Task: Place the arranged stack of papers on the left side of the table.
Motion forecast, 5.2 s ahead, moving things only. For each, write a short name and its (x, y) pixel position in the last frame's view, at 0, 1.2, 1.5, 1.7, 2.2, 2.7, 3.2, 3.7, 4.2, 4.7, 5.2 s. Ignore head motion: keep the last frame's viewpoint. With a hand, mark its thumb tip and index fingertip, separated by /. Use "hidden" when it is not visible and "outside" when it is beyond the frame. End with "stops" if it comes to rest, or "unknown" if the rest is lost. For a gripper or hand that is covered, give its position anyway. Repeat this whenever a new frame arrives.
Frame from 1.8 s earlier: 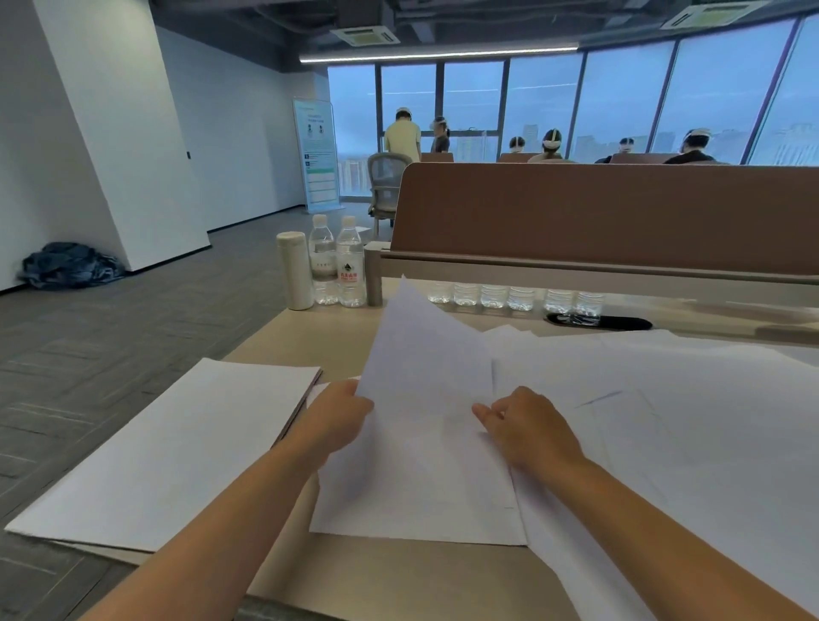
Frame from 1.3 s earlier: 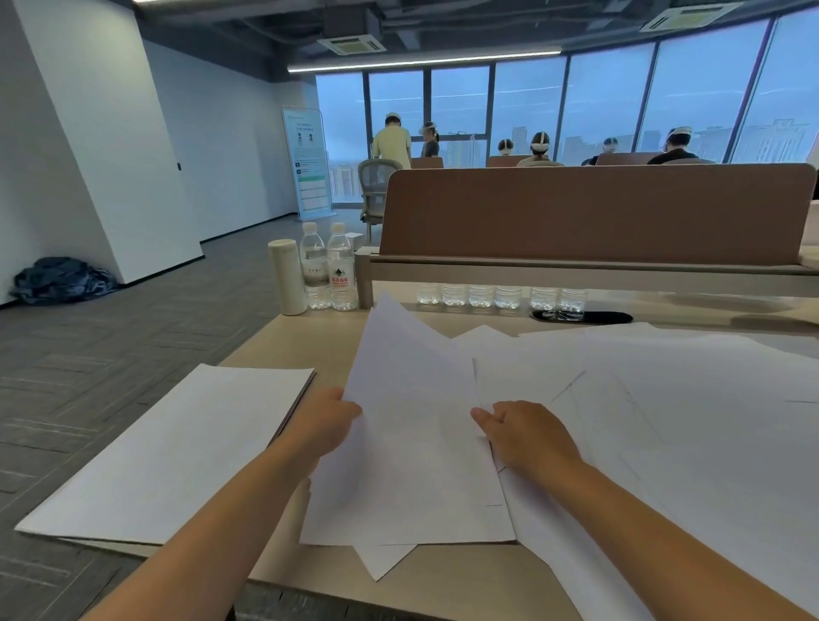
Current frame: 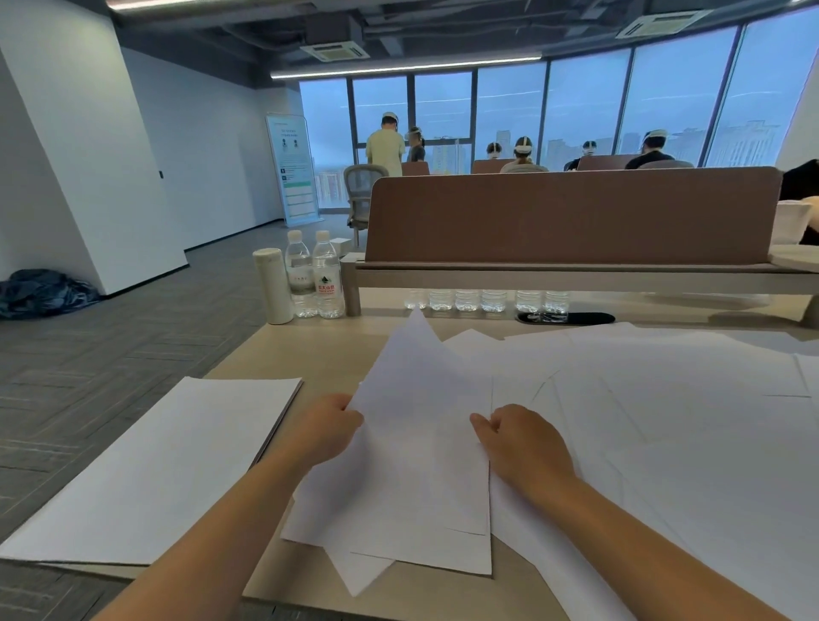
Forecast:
bundle of white paper sheets: (409, 455) (410, 412) (402, 332) (403, 305) (401, 377) (401, 371) (416, 395) (403, 409) (417, 434) (411, 442) (390, 419)
left hand: (352, 419)/(364, 421) (340, 409)/(354, 363) (326, 354)/(338, 311) (332, 315)/(340, 297) (349, 360)/(354, 342) (375, 412)/(370, 381) (369, 408)/(376, 406) (355, 412)/(366, 397) (366, 419)/(372, 419) (356, 425)/(355, 424) (330, 421)/(341, 407)
right hand: (477, 411)/(502, 449) (474, 390)/(482, 402) (467, 334)/(468, 330) (463, 321)/(470, 317) (441, 369)/(446, 359) (454, 395)/(449, 393) (466, 395)/(487, 409) (463, 410)/(497, 454) (475, 411)/(509, 443) (490, 417)/(529, 449) (484, 405)/(504, 426)

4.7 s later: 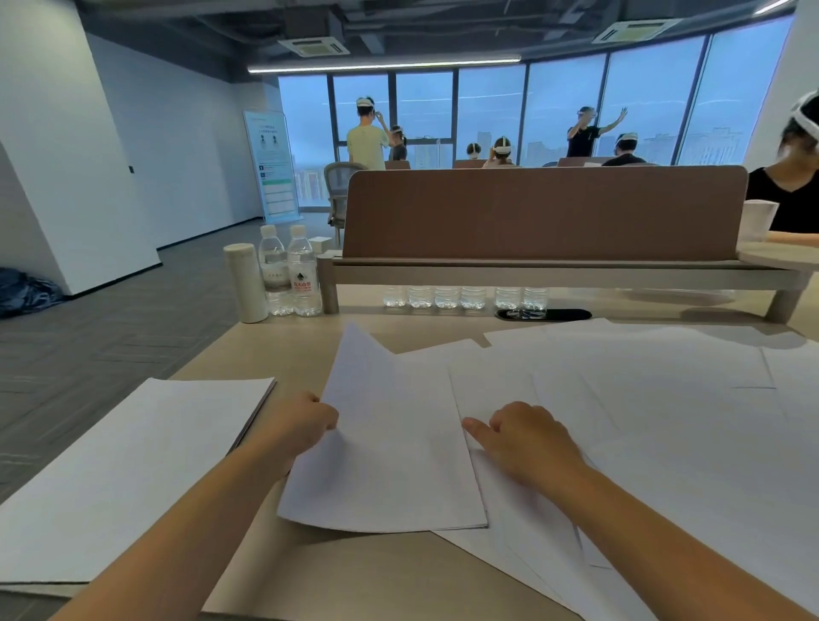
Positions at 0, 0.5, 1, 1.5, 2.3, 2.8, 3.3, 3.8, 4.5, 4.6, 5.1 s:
bundle of white paper sheets: (386, 442) (364, 418) (388, 457) (416, 465) (404, 457) (407, 432) (414, 430) (409, 442) (397, 314) (399, 338) (397, 364)
left hand: (329, 425)/(329, 424) (300, 422)/(313, 407) (319, 454)/(334, 439) (357, 447)/(362, 453) (334, 448)/(342, 428) (341, 426)/(356, 400) (351, 413)/(363, 408) (350, 419)/(356, 412) (324, 303)/(333, 288) (333, 309)/(334, 298) (350, 377)/(351, 359)
right hand: (467, 414)/(506, 445) (461, 401)/(482, 422) (462, 401)/(494, 442) (441, 425)/(464, 416) (454, 439)/(476, 426) (474, 406)/(482, 405) (473, 399)/(475, 412) (467, 401)/(486, 393) (478, 303)/(472, 296) (466, 326)/(465, 317) (449, 383)/(446, 374)

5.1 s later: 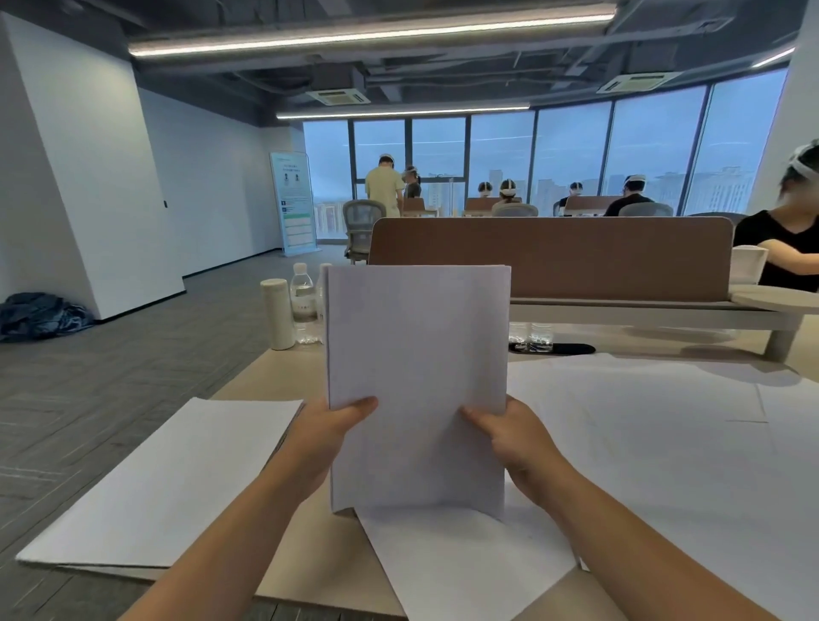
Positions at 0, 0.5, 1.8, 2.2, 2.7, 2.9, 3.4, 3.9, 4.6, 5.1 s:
bundle of white paper sheets: (417, 388) (472, 441) (452, 464) (444, 514) (429, 522) (434, 517) (438, 375) (433, 403) (435, 393) (430, 393)
left hand: (379, 398)/(379, 383) (415, 426)/(425, 402) (399, 441)/(398, 432) (378, 482)/(378, 486) (362, 470)/(348, 465) (369, 482)/(364, 477) (355, 364)/(362, 343) (381, 371)/(378, 357) (397, 392)/(393, 379) (392, 410)/(396, 392)
right hand: (462, 406)/(459, 398) (528, 438)/(517, 435) (511, 443)/(498, 448) (495, 472)/(493, 481) (494, 487)/(496, 493) (490, 485)/(486, 474) (504, 398)/(493, 373) (483, 380)/(482, 371) (469, 402)/(469, 400) (463, 404)/(465, 405)

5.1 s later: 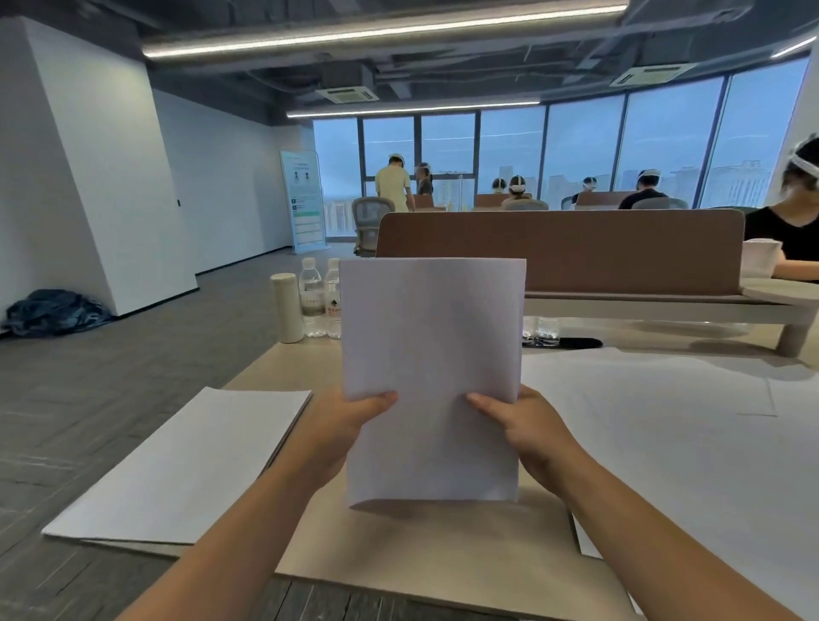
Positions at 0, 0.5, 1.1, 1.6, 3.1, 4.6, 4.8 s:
bundle of white paper sheets: (433, 380) (407, 381) (264, 422) (199, 453) (209, 464) (266, 452) (266, 452)
left hand: (396, 397)/(400, 380) (366, 391)/(369, 382) (149, 467)/(171, 454) (79, 475)/(100, 465) (100, 467)/(120, 457) (205, 432)/(214, 434) (295, 414)/(304, 422)
right hand: (464, 391)/(467, 393) (473, 379)/(466, 378) (326, 408)/(312, 414) (269, 443)/(258, 443) (286, 453)/(280, 460) (344, 425)/(341, 437) (381, 408)/(374, 417)

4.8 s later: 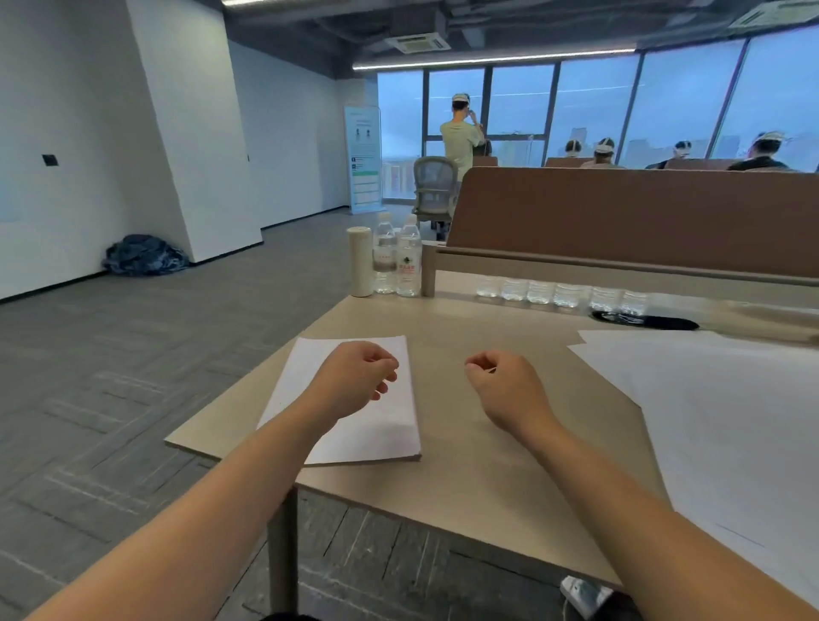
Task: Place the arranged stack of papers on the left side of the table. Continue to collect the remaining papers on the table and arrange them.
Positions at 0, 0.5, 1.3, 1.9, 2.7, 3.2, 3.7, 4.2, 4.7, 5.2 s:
bundle of white paper sheets: hidden (763, 479) (793, 503) (746, 489) (667, 468) (649, 470) (659, 474) (669, 480) (676, 484) (666, 482)
left hand: (388, 361)/(395, 370) (626, 401)/(629, 410) (669, 419)/(667, 421) (661, 414)/(663, 419) (592, 411)/(598, 410) (593, 420)/(585, 415) (598, 409)/(588, 405) (607, 408)/(607, 413) (606, 428)/(604, 424) (580, 414)/(585, 416)
right hand: (472, 365)/(464, 374) (715, 420)/(709, 433) (761, 468)/(779, 458) (713, 479)/(700, 442) (738, 448)/(760, 451) (727, 443)/(756, 463) (740, 455)/(760, 469) (738, 450)/(755, 459) (716, 453)/(727, 442) (722, 442)/(745, 429)

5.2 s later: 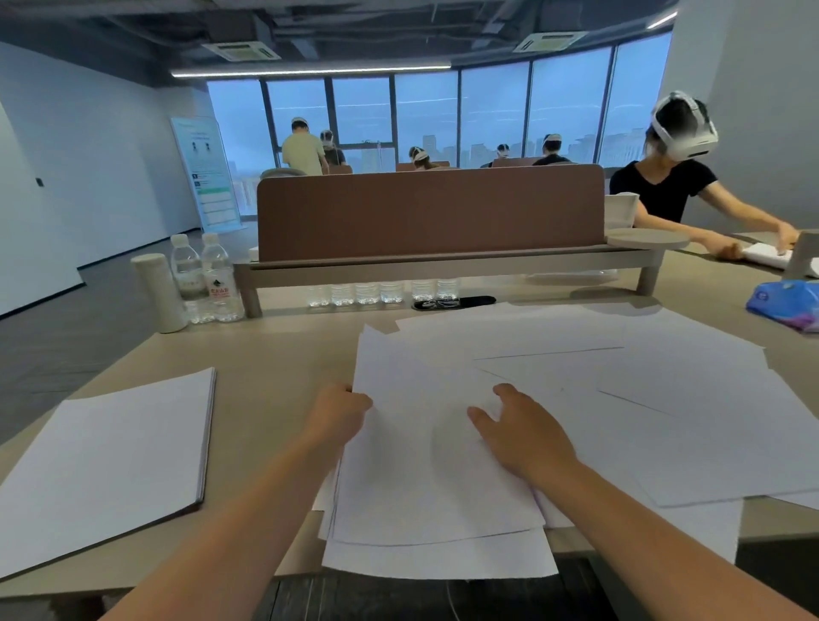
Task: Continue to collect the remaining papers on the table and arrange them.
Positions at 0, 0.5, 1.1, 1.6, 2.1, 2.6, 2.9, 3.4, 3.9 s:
bundle of white paper sheets: (433, 451) (426, 453) (410, 460) (405, 473) (353, 372) (326, 348) (337, 345) (342, 334) (325, 339)
left hand: (366, 409)/(367, 410) (350, 409)/(355, 410) (345, 404)/(338, 405) (329, 432)/(344, 423) (276, 339)/(292, 303) (265, 317)/(265, 304) (294, 329)/(294, 320) (301, 321)/(303, 310) (291, 377)/(291, 366)
right hand: (470, 402)/(495, 384) (463, 413)/(479, 393) (447, 409)/(460, 392) (433, 417)/(448, 401) (405, 342)/(408, 342) (374, 321)/(385, 317) (369, 333)/(377, 330) (368, 335)/(376, 334) (371, 358)/(373, 358)

